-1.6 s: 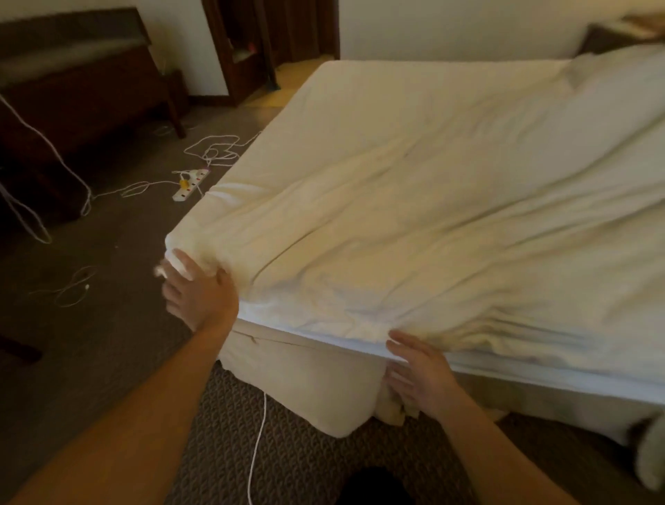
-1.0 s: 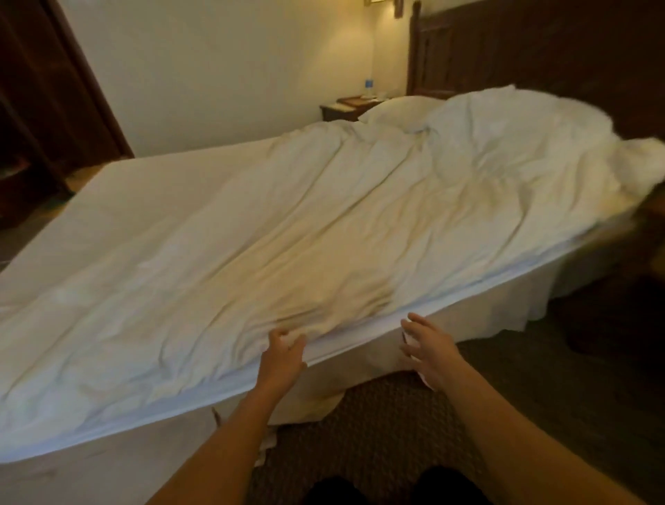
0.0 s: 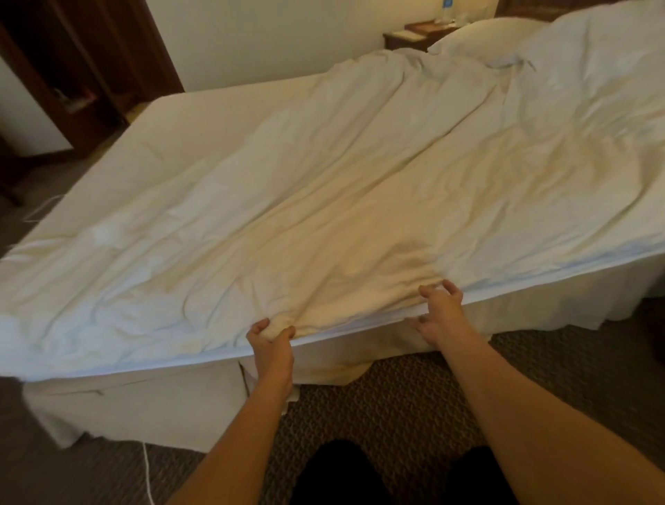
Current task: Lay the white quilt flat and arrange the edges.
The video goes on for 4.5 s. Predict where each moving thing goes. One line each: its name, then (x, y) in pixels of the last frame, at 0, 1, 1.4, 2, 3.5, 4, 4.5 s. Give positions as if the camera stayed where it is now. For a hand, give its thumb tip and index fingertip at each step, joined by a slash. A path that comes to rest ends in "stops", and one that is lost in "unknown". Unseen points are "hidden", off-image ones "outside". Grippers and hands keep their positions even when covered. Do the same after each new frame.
white quilt: (364, 198) (419, 192) (437, 185) (437, 188) (585, 133) (575, 139) (556, 134)
left hand: (292, 327)/(268, 322) (458, 303)/(454, 302) (463, 295)/(462, 284) (535, 318)/(509, 326) outside outside outside
right hand: (417, 292)/(436, 281) (545, 291)/(549, 270) (574, 273)/(580, 252) (613, 262)/(629, 264) outside outside outside

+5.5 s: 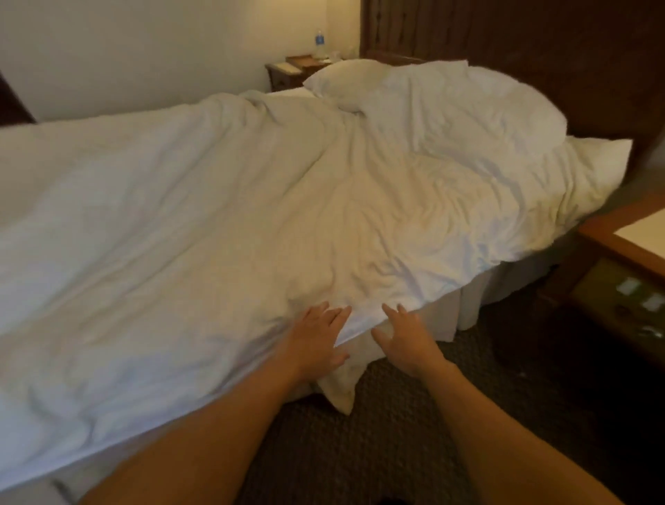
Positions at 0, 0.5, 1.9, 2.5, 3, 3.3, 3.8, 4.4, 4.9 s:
left hand: (351, 351)/(348, 304) (201, 456)/(178, 387) unknown
right hand: (372, 327)/(385, 303) (204, 447)/(233, 396) unknown

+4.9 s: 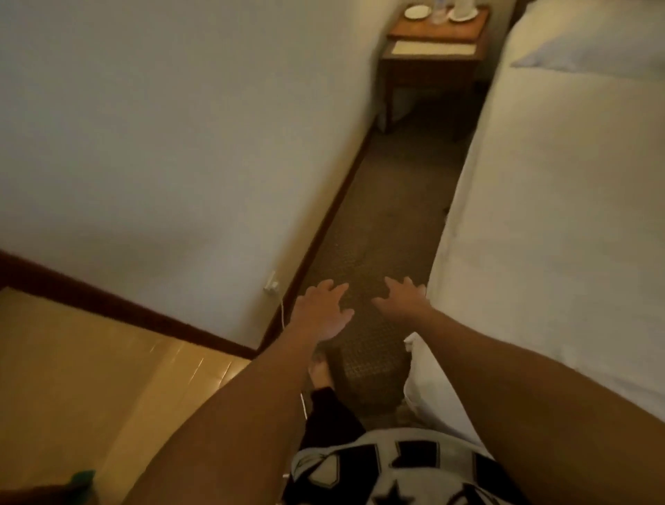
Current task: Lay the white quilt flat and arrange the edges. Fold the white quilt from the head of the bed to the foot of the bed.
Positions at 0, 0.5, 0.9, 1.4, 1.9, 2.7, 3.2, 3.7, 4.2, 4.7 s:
left hand: (354, 307)/(346, 281) (362, 185)/(367, 165) (410, 109)/(419, 93) (471, 34)/(486, 19) outside outside outside outside outside outside
right hand: (372, 299)/(388, 278) (392, 195)/(418, 190) (429, 116)/(453, 115) (485, 47)/(509, 48) (556, 23)/(579, 29) outside outside outside outside outside

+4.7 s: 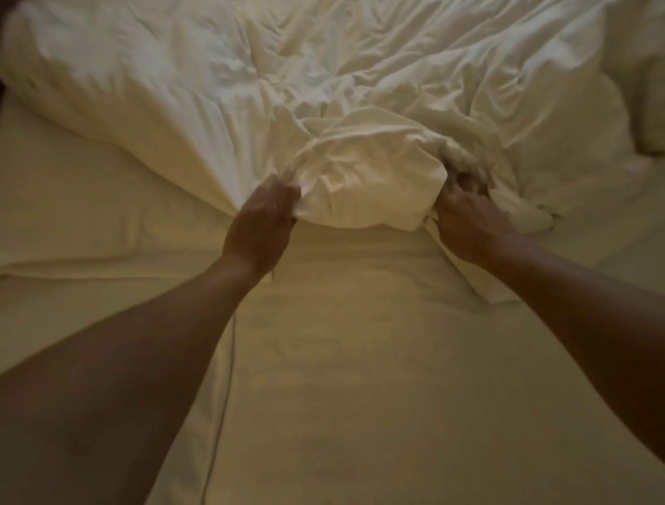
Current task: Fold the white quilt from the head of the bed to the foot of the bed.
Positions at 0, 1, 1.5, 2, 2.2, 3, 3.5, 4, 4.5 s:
white quilt: (359, 109) (413, 90) (420, 106) (427, 101) (416, 117) (438, 111) (624, 161) outside outside
left hand: (288, 214)/(295, 186) (345, 274)/(340, 286) (422, 230)/(397, 245) (417, 173)/(386, 135) (410, 176)/(388, 142) (397, 298)/(382, 245) (638, 424)/(572, 384) outside outside
right hand: (441, 211)/(437, 166) outside (490, 198)/(511, 166) (484, 176)/(490, 163) (435, 254)/(430, 232) (525, 322)/(501, 303) outside outside outside

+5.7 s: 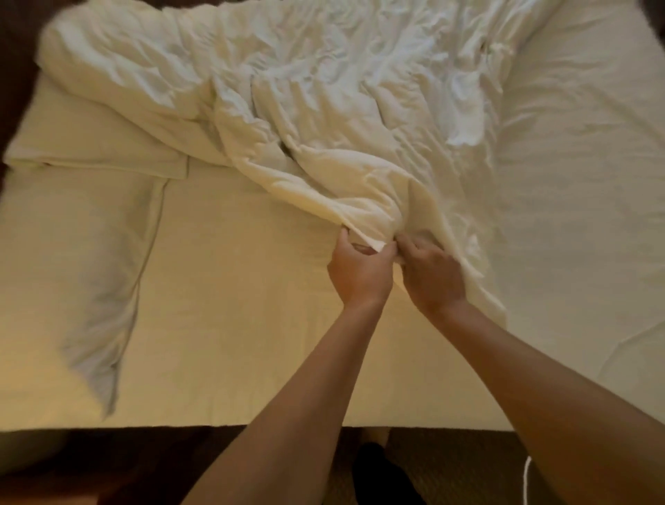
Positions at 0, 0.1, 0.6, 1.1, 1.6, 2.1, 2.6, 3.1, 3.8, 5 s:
white quilt: (338, 115) (331, 101) (332, 101) (298, 97) (268, 85) (272, 86) (250, 99) (162, 82) (215, 91) (316, 116)
left hand: (398, 240)/(373, 235) (370, 239)/(358, 234) (334, 220)/(327, 213) (304, 231)/(269, 195) (236, 221)/(217, 208) (281, 184)/(285, 176) (263, 199)/(213, 182) (55, 195)/(26, 180) (209, 137)/(176, 138) (308, 181)/(281, 137)
right hand: (406, 256)/(399, 243) (398, 269)/(381, 261) (401, 230)/(392, 224) (364, 256)/(361, 224) (324, 200)/(325, 222) (367, 166)/(352, 172) (330, 206)/(313, 138) (122, 204)/(127, 104) (331, 71)/(362, 17) (365, 139)/(350, 109)

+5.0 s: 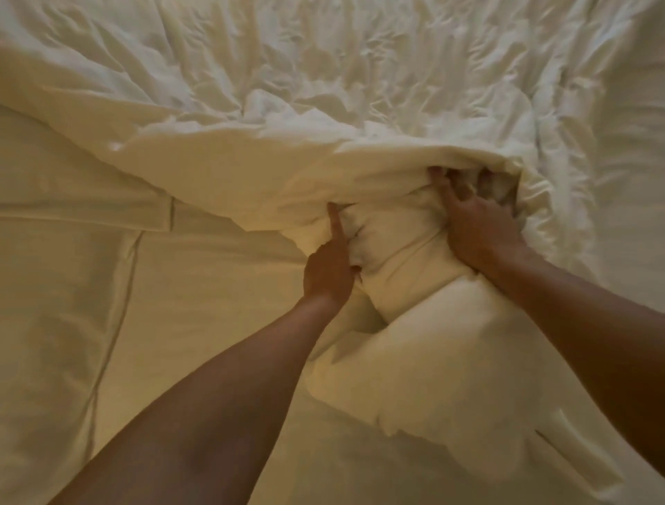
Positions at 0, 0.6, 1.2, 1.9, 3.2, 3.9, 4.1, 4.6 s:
white quilt: (384, 177) (329, 153) hidden (202, 335) outside outside outside outside
left hand: (362, 265)/(329, 203) (259, 262)/(216, 98) unknown
right hand: (457, 218)/(436, 171) (319, 320)/(308, 221) unknown

